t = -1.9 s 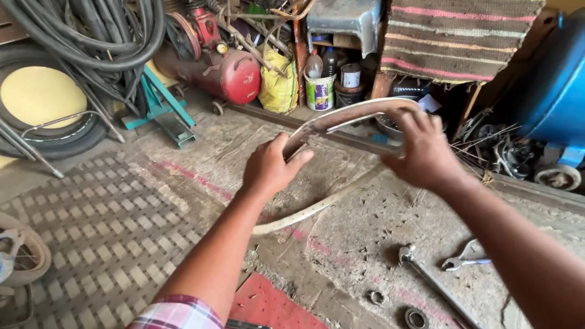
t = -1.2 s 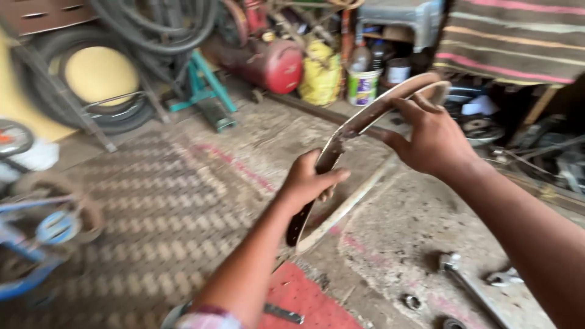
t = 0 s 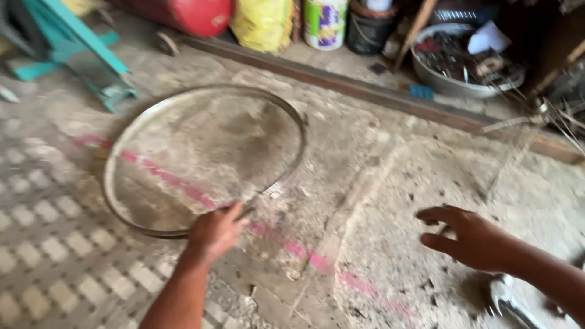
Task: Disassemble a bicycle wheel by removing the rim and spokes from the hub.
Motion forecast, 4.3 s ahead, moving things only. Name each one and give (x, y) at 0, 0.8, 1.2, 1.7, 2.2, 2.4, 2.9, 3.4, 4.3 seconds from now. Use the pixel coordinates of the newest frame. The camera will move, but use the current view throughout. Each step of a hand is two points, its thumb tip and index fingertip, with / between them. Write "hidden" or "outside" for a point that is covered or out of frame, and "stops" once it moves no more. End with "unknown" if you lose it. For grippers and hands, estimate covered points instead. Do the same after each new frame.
rusty bicycle wheel rim: (206, 160) (205, 146) stops
handful of small spoke nipples: hidden (267, 279) (255, 299) outside outside outside outside outside outside
left hand: (245, 220)/(238, 208) (275, 280)/(265, 278) (266, 296)/(258, 296) outside/(245, 326) outside outside outside outside (309, 321)/(312, 327)
right hand: (418, 238)/(414, 214) (520, 326)/(516, 288) (425, 318)/(415, 307) outside/(252, 325) outside outside outside (361, 319)/(361, 318) outside

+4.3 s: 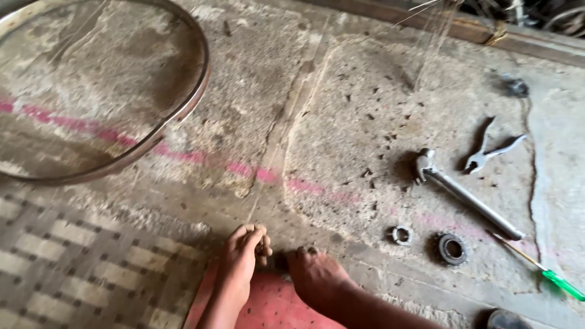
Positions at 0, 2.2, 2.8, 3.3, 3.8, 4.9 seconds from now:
handful of small spoke nipples: (259, 247) (147, 65) hidden hidden hidden hidden
left hand: (260, 230)/(264, 235) (152, 67)/(149, 60) (275, 142)/(271, 142) (286, 112)/(282, 110) (253, 33)/(240, 24) (302, 116)/(322, 111)

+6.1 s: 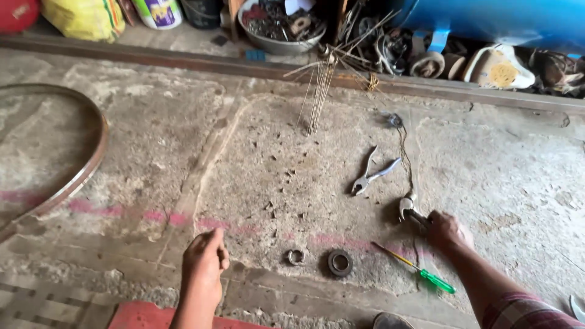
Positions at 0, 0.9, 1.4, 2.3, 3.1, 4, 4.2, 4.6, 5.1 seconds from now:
handful of small spoke nipples: (219, 251) (231, 253) (237, 253) (239, 222) (224, 218) (201, 221) (194, 217) (191, 229) (196, 230)
left hand: (217, 231)/(223, 237) (268, 292)/(262, 295) (234, 240)/(240, 245) (223, 203)/(246, 205) (202, 208)/(226, 205) (178, 210)/(204, 204) (171, 210)/(198, 202) (164, 221)/(193, 213) (175, 219)/(201, 216)
right hand: (425, 225)/(426, 221) (356, 200)/(357, 192) (371, 191)/(377, 198) (297, 198)/(300, 204) (240, 193)/(240, 194) (213, 210)/(216, 211) (224, 187)/(226, 188) (242, 205)/(243, 212) (258, 197)/(256, 201)

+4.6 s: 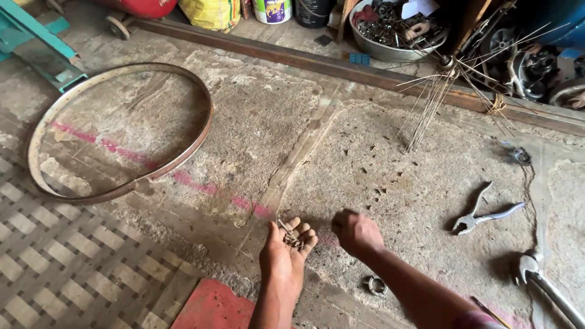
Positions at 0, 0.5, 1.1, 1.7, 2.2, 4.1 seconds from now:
handful of small spoke nipples: (292, 238) (299, 240) (304, 232) (305, 231) (305, 233) (302, 211)
left hand: (270, 223)/(297, 221) (281, 224)/(306, 227) (286, 217)/(311, 218) (283, 213)/(312, 212) (283, 214)/(313, 216) (279, 198)/(306, 198)
right hand: (337, 221)/(336, 229) (354, 217)/(350, 220) (340, 202)/(340, 199) (354, 231)/(353, 235) (348, 230)/(349, 237) (377, 130)/(372, 139)

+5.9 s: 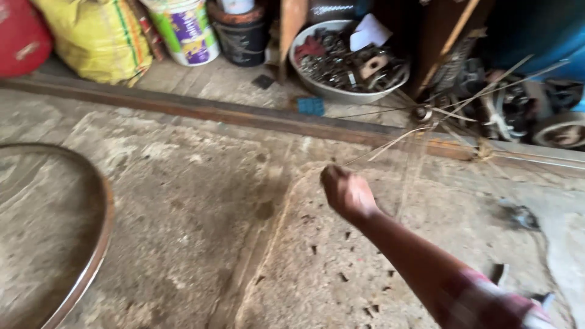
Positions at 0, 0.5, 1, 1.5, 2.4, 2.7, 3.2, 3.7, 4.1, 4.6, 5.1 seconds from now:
right hand: (342, 164)/(343, 166) (322, 153)/(327, 163) (311, 180)/(308, 176) outside (275, 315)/(260, 307) (273, 321)/(263, 307) outside outside outside/(135, 321) outside (378, 258)/(368, 242)

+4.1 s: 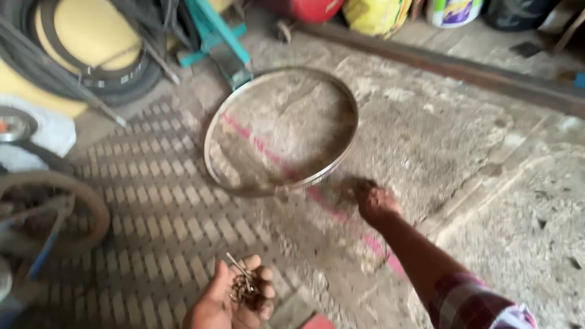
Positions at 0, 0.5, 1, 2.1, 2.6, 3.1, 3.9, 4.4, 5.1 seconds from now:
handful of small spoke nipples: (245, 288) (300, 271) (534, 234) (461, 224) (468, 219) (483, 238) (443, 242) (386, 240) (471, 236)
left hand: (220, 261)/(258, 264) (277, 248)/(309, 254) (502, 195)/(560, 222) (423, 179)/(475, 199) (430, 178)/(484, 198) (461, 201)/(504, 220) (431, 214)/(458, 227) (371, 213)/(404, 223) (452, 202)/(492, 224)
right hand: (368, 196)/(362, 185) (353, 214)/(352, 213) outside (565, 198)/(556, 210) (574, 221)/(580, 226) (553, 211)/(553, 211) outside outside outside

